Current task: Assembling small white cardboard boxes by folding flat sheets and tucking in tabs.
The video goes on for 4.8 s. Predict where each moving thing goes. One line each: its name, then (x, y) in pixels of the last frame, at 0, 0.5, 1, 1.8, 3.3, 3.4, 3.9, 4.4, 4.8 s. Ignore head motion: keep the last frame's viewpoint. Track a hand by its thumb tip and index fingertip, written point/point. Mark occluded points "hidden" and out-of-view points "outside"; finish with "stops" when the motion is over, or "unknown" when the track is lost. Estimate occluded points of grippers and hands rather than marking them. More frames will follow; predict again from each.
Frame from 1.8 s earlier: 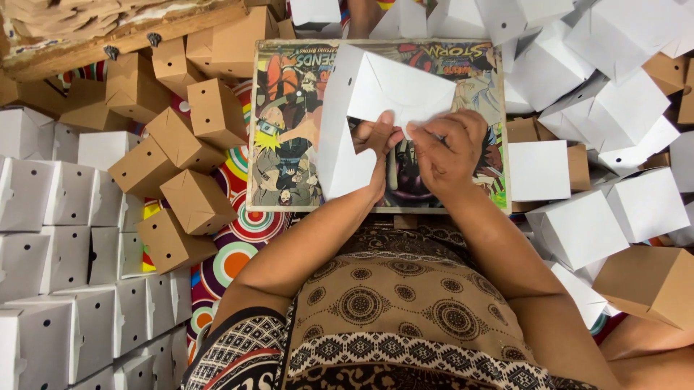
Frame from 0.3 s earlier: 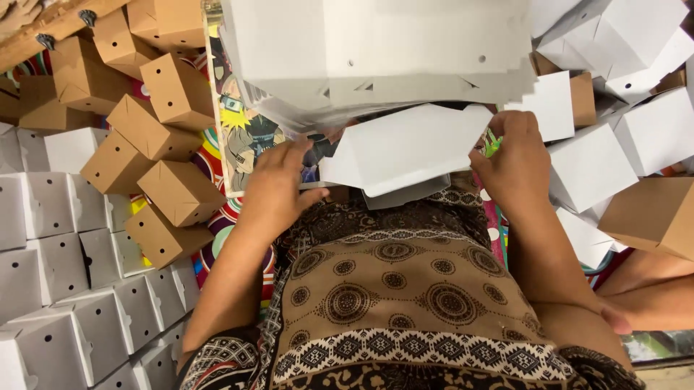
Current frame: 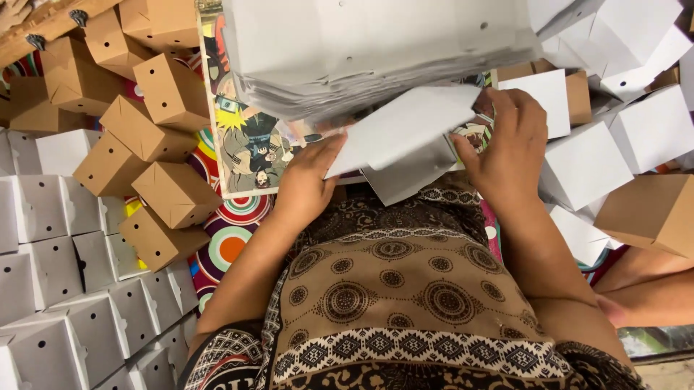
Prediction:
white cardboard box: (403, 139) (396, 143) (373, 147) (370, 150) (365, 158) (367, 159) (368, 160) (361, 157) (358, 155)
left hand: (337, 168)/(343, 133) (334, 176)/(330, 147) (323, 178)/(317, 146) (321, 176)/(326, 153) (333, 202)/(309, 150) (334, 198)/(321, 156) (331, 197)/(319, 153) (344, 210)/(332, 163) (338, 202)/(333, 166)
right hand: (459, 136)/(491, 86) (445, 154)/(434, 128) (417, 164)/(411, 142) (412, 169)/(404, 149) (406, 184)/(414, 124) (406, 185)/(407, 127) (402, 196)/(393, 141) (390, 204)/(383, 164) (385, 194)/(378, 173)

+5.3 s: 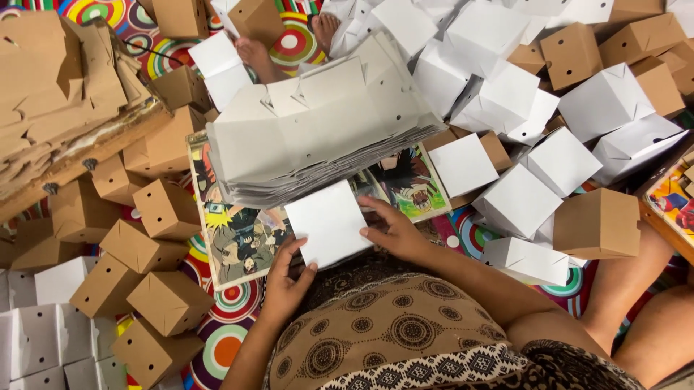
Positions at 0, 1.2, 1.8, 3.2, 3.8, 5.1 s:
stack of flat white cardboard sheets: (320, 121) (320, 121) (323, 125) (326, 208) (325, 194) (316, 211)
left hand: (315, 264)/(307, 238) (193, 188)/(169, 173) (229, 154)/(221, 161) (313, 219)/(280, 174) (326, 261)/(305, 206) (350, 252)/(354, 231)
right hand: (362, 234)/(362, 203) (474, 87)/(469, 82) (410, 95)/(414, 98) (371, 202)/(367, 146) (401, 250)/(375, 192) (442, 227)/(430, 211)

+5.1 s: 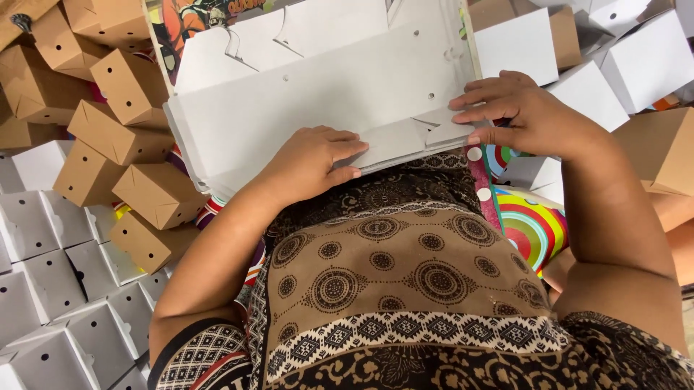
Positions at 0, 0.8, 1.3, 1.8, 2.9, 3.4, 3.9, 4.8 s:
white cardboard box sheet: (323, 95) (319, 92) (317, 95) (320, 95) (260, 91) (326, 79) (394, 80) (389, 80)
left hand: (356, 173)/(363, 147) (344, 109)/(359, 116) (359, 121)/(379, 117) (356, 113)/(374, 101) (301, 114)/(261, 88) (348, 161)/(298, 70) (342, 187)/(357, 143) (428, 127)/(414, 115)
right hand: (473, 147)/(461, 126) (408, 92)/(403, 100) (406, 101)/(404, 112) (368, 105)/(367, 110) (313, 104)/(295, 97) (347, 7)/outside (378, 9)/(373, 9) (465, 152)/(446, 139)

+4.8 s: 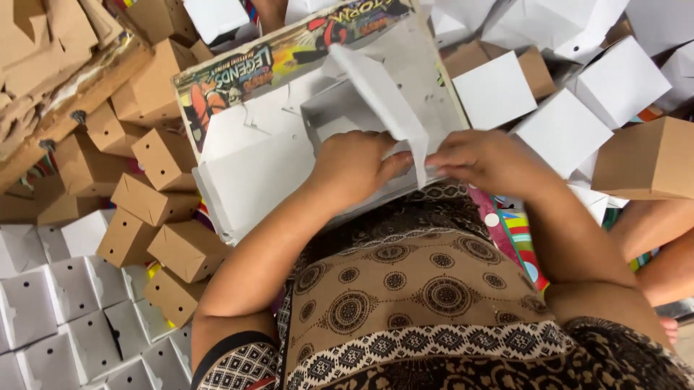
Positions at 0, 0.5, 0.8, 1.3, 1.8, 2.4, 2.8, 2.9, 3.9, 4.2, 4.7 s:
white cardboard box sheet: (369, 119) (371, 100) (376, 98) (365, 101) (333, 120) (287, 106) (271, 103) (284, 101) (341, 147) (344, 138) (336, 138)
left hand: (404, 155)/(394, 146) (372, 203)/(367, 166) (366, 185)/(370, 180) (350, 141)/(356, 143) (361, 156)/(362, 146) (282, 114)/(269, 104) (268, 115)/(268, 127) (281, 117)/(281, 128) (371, 165)/(352, 116) (373, 230)/(360, 224) (289, 180)/(280, 149)
right hand: (445, 173)/(426, 163) (406, 141)/(408, 135) (417, 122)/(421, 118) (406, 113)/(415, 113) (381, 131)/(378, 136) (328, 150)/(339, 157) (386, 110)/(387, 118) (371, 121)/(369, 130) (376, 130)/(387, 131) (384, 153)/(395, 149) (397, 132)/(381, 110)

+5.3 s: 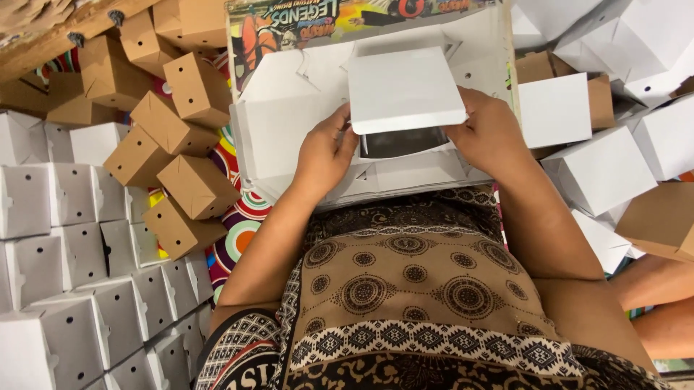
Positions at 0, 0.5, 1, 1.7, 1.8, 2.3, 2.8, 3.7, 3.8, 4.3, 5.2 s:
white cardboard box sheet: hidden hidden hidden (390, 94) (390, 94) (390, 94) (385, 96) (372, 96) (374, 96) (372, 100) (385, 69)
left hand: (354, 130)/(351, 106) (379, 165)/(366, 102) (370, 153)/(374, 121) (377, 173)/(375, 121) (384, 176)/(384, 127) (392, 189)/(395, 157) (392, 183)/(395, 159) (381, 129)/(385, 137) (378, 130)/(384, 137) (381, 135)/(386, 143) (368, 59)/(376, 57)
right hand: (446, 113)/(447, 92) (437, 147)/(438, 87) (430, 143)/(423, 117) (564, 21)/(553, 19) (567, 31)/(557, 20) (528, 168)/(514, 139) (523, 141)/(517, 133) (450, 119)/(447, 124) (446, 122)/(439, 132) (429, 133)/(424, 143) (559, 108)/(573, 94)

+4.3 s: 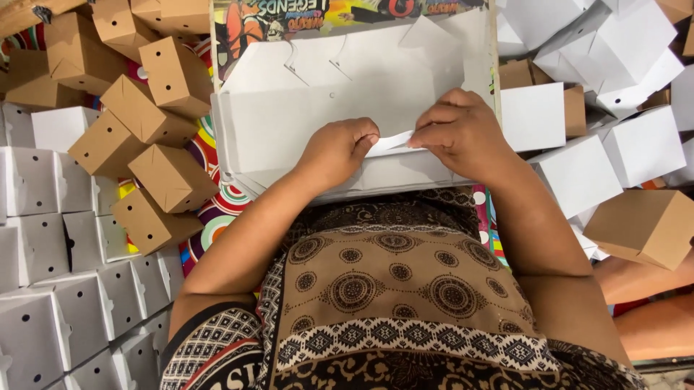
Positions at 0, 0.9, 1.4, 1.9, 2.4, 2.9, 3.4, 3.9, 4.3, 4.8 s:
white cardboard box sheet: (360, 100) (376, 69) (309, 51) (345, 82) (340, 80) (381, 95) (409, 105) (400, 102) (405, 105) (426, 101)
left hand: (369, 136)/(373, 144) (358, 58)/(366, 56) (278, 78)/(272, 77) (361, 122)/(348, 112) (371, 125)/(354, 101) (406, 212)/(421, 181) (377, 171)/(389, 148) (408, 159)/(405, 154) (422, 119)/(435, 75) (389, 196)/(361, 163)
right hand: (416, 136)/(411, 146) (545, 119)/(560, 106) (404, 131)/(411, 120) (379, 105)/(375, 94) (387, 101)/(390, 98) unknown

